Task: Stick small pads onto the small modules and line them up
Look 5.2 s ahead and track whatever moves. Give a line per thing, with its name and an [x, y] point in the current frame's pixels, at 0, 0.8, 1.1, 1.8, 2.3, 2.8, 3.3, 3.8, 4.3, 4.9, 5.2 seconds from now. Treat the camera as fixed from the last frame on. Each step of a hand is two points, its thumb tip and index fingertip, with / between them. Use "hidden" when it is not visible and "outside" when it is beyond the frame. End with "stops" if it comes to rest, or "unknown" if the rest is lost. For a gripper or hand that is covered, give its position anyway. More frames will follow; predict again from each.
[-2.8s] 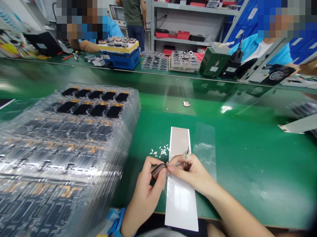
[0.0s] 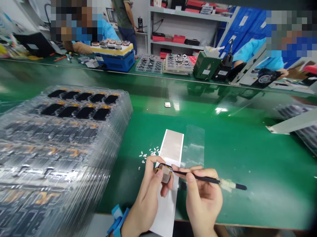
black tweezers with taped handle: [210, 180] [208, 178] [211, 177] [223, 187] [218, 185] [220, 186] [221, 186] [229, 187] [229, 203] [218, 194] [218, 193]
small black module with orange flex cable: [164, 172] [165, 172] [162, 171] [179, 184] [178, 184] [177, 184] [178, 183] [175, 180] [172, 175] [172, 173] [172, 172]
left hand: [160, 166]/[166, 168] [161, 166]/[166, 170] [162, 166]/[162, 170] [181, 183]/[182, 187] [181, 183]/[183, 186] [181, 184]/[182, 187] [182, 182]/[183, 187] [178, 180]/[183, 192] [174, 177]/[181, 160] [173, 176]/[179, 154] [172, 175]/[179, 154]
right hand: [190, 173]/[193, 177] [188, 170]/[193, 174] [193, 171]/[197, 172] [201, 184]/[202, 182] [198, 183]/[199, 183] [198, 184]/[199, 183] [200, 183]/[202, 182] [210, 182]/[215, 183] [196, 185]/[206, 191] [190, 180]/[198, 184] [189, 181]/[197, 184]

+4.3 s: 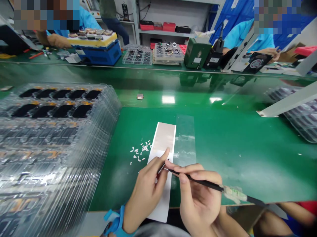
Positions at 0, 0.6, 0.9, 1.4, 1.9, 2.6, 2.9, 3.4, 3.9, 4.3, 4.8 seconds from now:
black tweezers with taped handle: [214, 186] [205, 179] [205, 179] [204, 178] [204, 177] [202, 172] stops
left hand: [164, 168]/[171, 150] [163, 167]/[168, 145] stops
right hand: [184, 173]/[192, 178] [179, 169]/[185, 172] [178, 170]/[185, 172] [179, 169]/[185, 171] [180, 169]/[185, 171] [180, 167]/[186, 169] stops

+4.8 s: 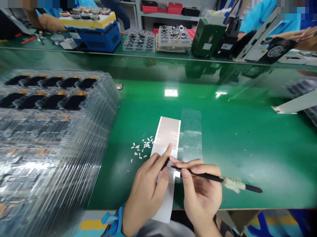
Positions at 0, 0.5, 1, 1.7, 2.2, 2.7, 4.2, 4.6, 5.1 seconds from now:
black tweezers with taped handle: [215, 178] [216, 185] [215, 184] [216, 187] [166, 159] [186, 79] [167, 151] [157, 185] [150, 183]
small black module with orange flex cable: [165, 164] [165, 164] [166, 165] [165, 167] [148, 159] [178, 86] [163, 84] stops
small black module with orange flex cable: [11, 100] [11, 100] [11, 100] [11, 100] [11, 100] [11, 100] outside [140, 164] [138, 165]
white backing sheet with beige pads: [164, 161] [164, 161] [164, 161] [164, 161] [164, 161] [164, 161] [167, 175] stops
left hand: [163, 167]/[172, 143] [165, 167]/[174, 145] [166, 167]/[174, 145] [167, 167]/[175, 145] [149, 155]/[152, 132] unknown
right hand: [185, 169]/[193, 172] [183, 173]/[192, 176] [184, 173]/[191, 177] [185, 173]/[192, 179] [158, 149]/[164, 157] [180, 83]/[186, 84] [166, 172]/[163, 147] [154, 164]/[151, 164] [149, 160]/[144, 161]

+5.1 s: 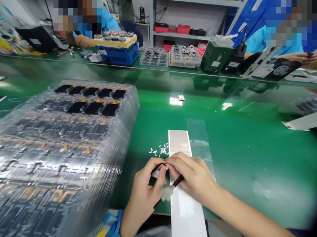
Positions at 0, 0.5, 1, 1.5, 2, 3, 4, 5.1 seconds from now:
black tweezers with taped handle: [172, 187] [176, 160] [186, 155] [184, 158] [185, 163] [187, 165] [186, 167] [186, 156]
small black module with orange flex cable: [158, 169] [152, 165] [157, 171] [159, 171] [160, 172] [162, 170] stops
left hand: [164, 167]/[167, 167] [155, 162]/[153, 165] [162, 168]/[160, 168] [161, 168]/[161, 171] [163, 172]/[161, 168] [159, 166]/[160, 168] [162, 167]/[160, 172] [167, 169]/[164, 172]
right hand: [170, 165]/[165, 165] [173, 157]/[170, 160] [164, 169]/[168, 174] [166, 167]/[167, 174] [167, 167]/[167, 172] [168, 166]/[170, 171] [166, 169]/[168, 173] [168, 167]/[172, 172]

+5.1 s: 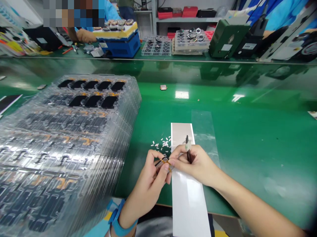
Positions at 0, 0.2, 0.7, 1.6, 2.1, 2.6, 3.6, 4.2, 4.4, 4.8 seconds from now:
black tweezers with taped handle: [188, 149] [188, 149] [189, 137] [204, 150] [242, 175] [243, 176] [243, 177] [253, 179] [270, 174] [245, 179]
small black module with orange flex cable: [163, 163] [163, 163] [167, 165] [184, 183] [182, 164] [187, 166] [187, 167] [184, 166] [191, 168] [188, 175]
small beige pad: hidden hidden hidden [177, 157] [189, 166] [191, 165] [190, 165] hidden hidden hidden
left hand: [167, 162]/[165, 165] [168, 162]/[165, 164] [169, 163]/[166, 167] [184, 183]/[190, 179] [182, 160]/[183, 163] [185, 159]/[189, 161] [186, 159]/[189, 162] [190, 159]/[184, 164] [195, 166]/[194, 171] [194, 177]/[197, 178]
right hand: [168, 161]/[173, 165] [168, 160]/[173, 165] [182, 144]/[182, 153] [189, 151]/[190, 154] [218, 167]/[222, 168] [217, 167]/[223, 170] [216, 169]/[222, 170] [226, 170]/[234, 172] [236, 167]/[245, 167] [220, 179]/[223, 182]

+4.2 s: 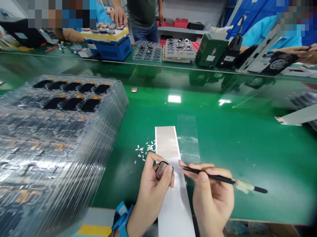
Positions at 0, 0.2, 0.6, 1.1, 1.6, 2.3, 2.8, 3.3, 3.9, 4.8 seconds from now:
black tweezers with taped handle: [223, 179] [239, 174] [221, 180] [220, 181] [224, 179] [245, 209] [229, 194] [228, 195] [227, 197] [196, 178]
small black module with orange flex cable: [165, 169] [172, 171] [170, 178] [176, 182] [178, 181] [173, 178] [176, 168] [176, 167] [175, 168] [175, 173]
left hand: [170, 162]/[165, 168] [176, 168]/[175, 174] [175, 180]/[179, 181] [181, 183]/[183, 184] [180, 183]/[184, 185] [178, 178]/[190, 165] [178, 173]/[184, 151] [176, 171]/[184, 150] [174, 173]/[182, 150] [174, 172]/[175, 149]
right hand: [202, 171]/[208, 173] [213, 168]/[220, 168] [200, 181]/[202, 183] [198, 181]/[199, 182] [202, 179]/[205, 178] [208, 192]/[222, 199] [196, 178]/[207, 183] [195, 178]/[204, 183] [194, 181]/[203, 186] [182, 178]/[180, 179]

